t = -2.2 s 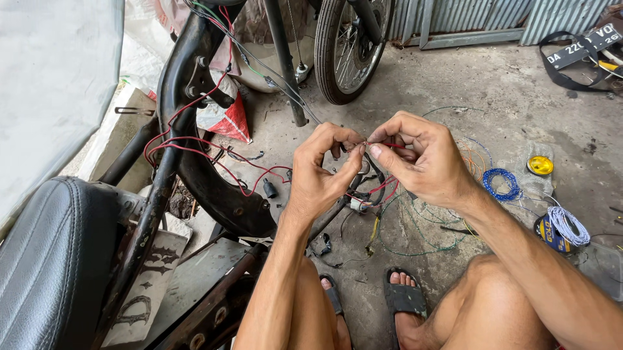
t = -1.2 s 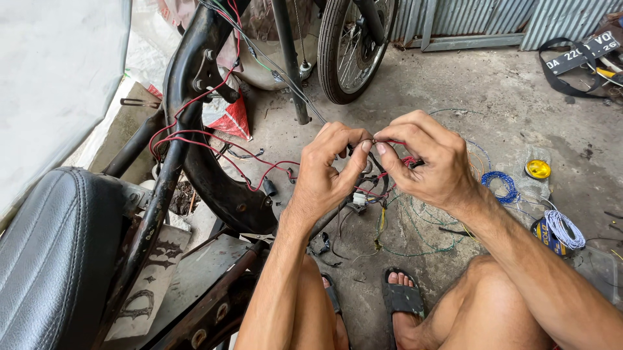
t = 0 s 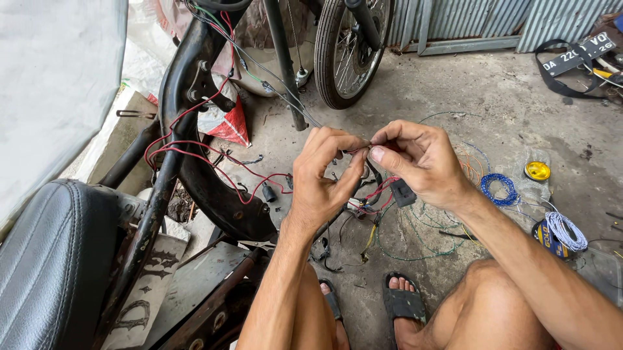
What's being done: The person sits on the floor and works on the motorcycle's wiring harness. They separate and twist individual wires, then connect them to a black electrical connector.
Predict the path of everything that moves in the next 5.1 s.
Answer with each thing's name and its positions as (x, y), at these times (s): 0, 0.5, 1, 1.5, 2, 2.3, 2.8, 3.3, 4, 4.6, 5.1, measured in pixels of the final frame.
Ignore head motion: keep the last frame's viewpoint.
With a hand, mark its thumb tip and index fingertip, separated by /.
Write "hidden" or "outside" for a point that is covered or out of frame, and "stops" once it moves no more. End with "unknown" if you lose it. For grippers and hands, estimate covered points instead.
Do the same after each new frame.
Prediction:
motorcycle wiring harness: (370, 183) (366, 179) (367, 179) (366, 185) (369, 183) (369, 181) (368, 185) (374, 183) (375, 189) (383, 197) (368, 202)
left hand: (366, 148)/(370, 144) (363, 144)/(363, 141) (359, 150)/(371, 153) (349, 153)/(367, 164) (353, 151)/(359, 155) (353, 148)/(357, 143) (353, 147)/(358, 143) (361, 150)/(371, 139) (361, 152)/(361, 136) (362, 154)/(373, 146) (341, 150)/(335, 153)
right hand: (374, 150)/(372, 145) (370, 147)/(369, 141) (369, 153)/(373, 148) (366, 157)/(367, 152) (367, 154)/(371, 147) (368, 147)/(367, 142) (369, 150)/(370, 142) (367, 143)/(364, 138) (371, 142)/(369, 144) (368, 149)/(356, 148) (350, 145)/(346, 142)

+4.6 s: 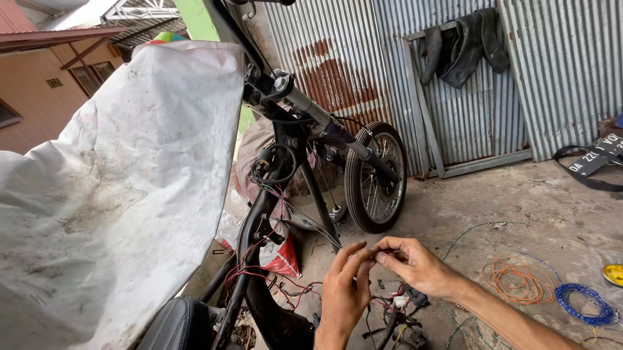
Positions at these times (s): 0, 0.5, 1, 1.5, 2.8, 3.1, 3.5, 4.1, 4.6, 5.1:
motorcycle wiring harness: (394, 296) (385, 302) (374, 306) (378, 305) (365, 295) (371, 297) (374, 294) (377, 297) stops
left hand: (367, 261)/(373, 254) (355, 260)/(351, 263) (345, 272)/(345, 258) (349, 259)/(355, 268) (356, 267)/(350, 261) (354, 261)/(355, 258) (357, 259)/(359, 263) (366, 264)/(364, 264) (366, 261)/(360, 242) (361, 258)/(362, 244)
right hand: (376, 258)/(369, 258) (361, 256)/(359, 254) (352, 255)/(350, 253) (359, 259)/(354, 259) (358, 261)/(355, 261) (365, 259)/(361, 258) (367, 260)/(363, 262) (374, 261)/(369, 258) (374, 251)/(371, 250) (374, 242)/(370, 243)

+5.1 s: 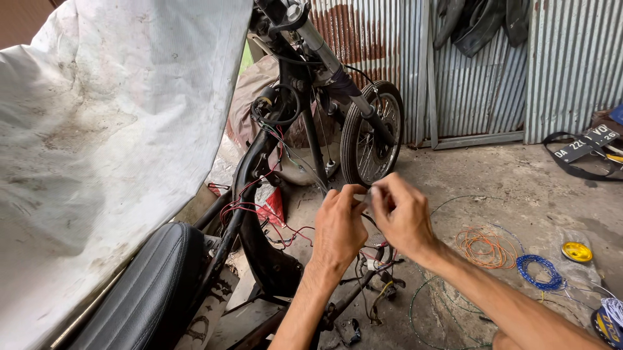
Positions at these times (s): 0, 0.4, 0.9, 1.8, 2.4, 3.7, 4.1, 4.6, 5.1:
motorcycle wiring harness: (376, 245) (364, 240) (368, 236) (392, 237) (383, 235) (379, 237) (379, 244) (383, 244) (375, 239)
black connector with red leads: hidden (426, 219) hidden hidden hidden hidden (417, 253) stops
left hand: (363, 205)/(366, 192) (326, 203)/(328, 202) (314, 192)/(319, 202) (397, 225)/(405, 218) (380, 227)/(385, 211) (371, 214)/(374, 206) (377, 226)/(381, 215) (379, 225)/(386, 220) (365, 209)/(363, 214)
right hand: (377, 191)/(373, 191) (406, 174)/(399, 176) (400, 211)/(398, 206) (417, 219)/(410, 213) (394, 227)/(391, 229) (393, 228)/(387, 225) (390, 224)/(385, 229) (394, 215)/(390, 222) (382, 223)/(375, 220)

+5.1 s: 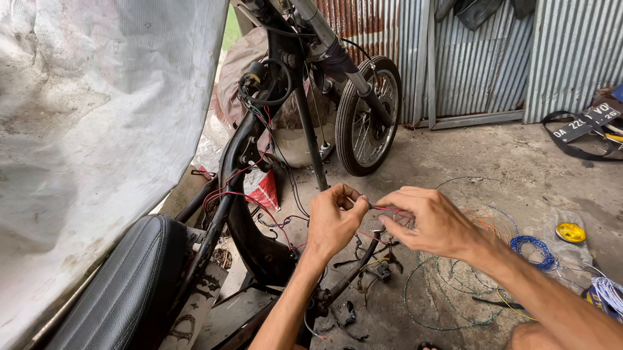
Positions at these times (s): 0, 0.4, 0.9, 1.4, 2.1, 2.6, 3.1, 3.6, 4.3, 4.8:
black connector with red leads: (422, 248) (421, 251) (419, 241) (422, 243) (425, 246) (417, 244) (416, 240) (406, 242) (410, 240) hidden
left hand: (364, 199)/(362, 204) (353, 189)/(362, 190) (372, 190)/(369, 195) (362, 199)/(359, 202) (368, 191)/(366, 192) (338, 195)/(339, 171) (375, 203)/(383, 192) (369, 199)/(375, 200) (371, 200)/(369, 205) (372, 204)/(374, 194)
right hand: (382, 215)/(375, 211) (376, 213)/(378, 220) (385, 200)/(385, 212) (375, 213)/(365, 207) (390, 212)/(382, 213) (385, 209)/(380, 211) (384, 203)/(380, 204) (380, 191)/(369, 188) (380, 208)/(380, 215) (380, 207)/(383, 216)

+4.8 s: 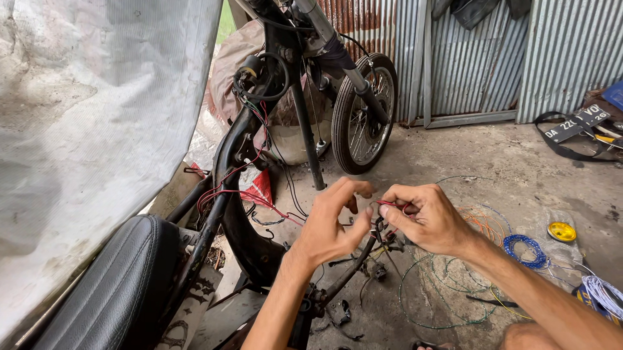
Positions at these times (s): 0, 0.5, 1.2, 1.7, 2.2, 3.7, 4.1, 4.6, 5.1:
motorcycle wiring harness: (378, 228) (378, 230) (376, 231) (384, 240) (381, 236) (379, 225) (378, 230) (381, 230) (375, 224)
black connector with red leads: hidden hidden hidden (434, 221) (432, 216) (426, 245) (428, 252) (427, 252) (421, 248)
left hand: (373, 205)/(375, 195) (374, 203)/(373, 205) (374, 200)/(374, 202) (366, 231)/(367, 208) (390, 227)/(387, 220) (371, 205)/(377, 195) (372, 205)/(376, 207) (374, 203)/(375, 204) (363, 189)/(365, 185)
right hand: (380, 208)/(383, 217) (383, 208)/(383, 214) (377, 211)/(373, 212) (438, 163)/(414, 164) (445, 160)/(424, 172) (392, 208)/(388, 215) (387, 210)/(388, 216) stops

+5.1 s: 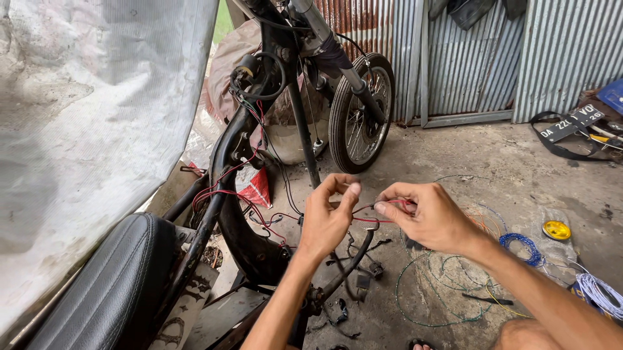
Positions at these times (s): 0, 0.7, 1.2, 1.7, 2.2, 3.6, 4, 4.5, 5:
left hand: (356, 186)/(358, 182) (360, 187)/(362, 193) (360, 192)/(360, 191) (365, 206)/(375, 207) (352, 191)/(356, 198) (345, 184)/(345, 187) (370, 213)/(383, 191) (332, 174)/(337, 174) (318, 179)/(319, 165)
right hand: (380, 203)/(378, 208) (382, 198)/(377, 203) (371, 203)/(369, 208) (379, 193)/(386, 208) (372, 205)/(362, 199) (373, 201)/(368, 203) (384, 193)/(386, 205) (381, 198)/(380, 207) (378, 201)/(370, 207)

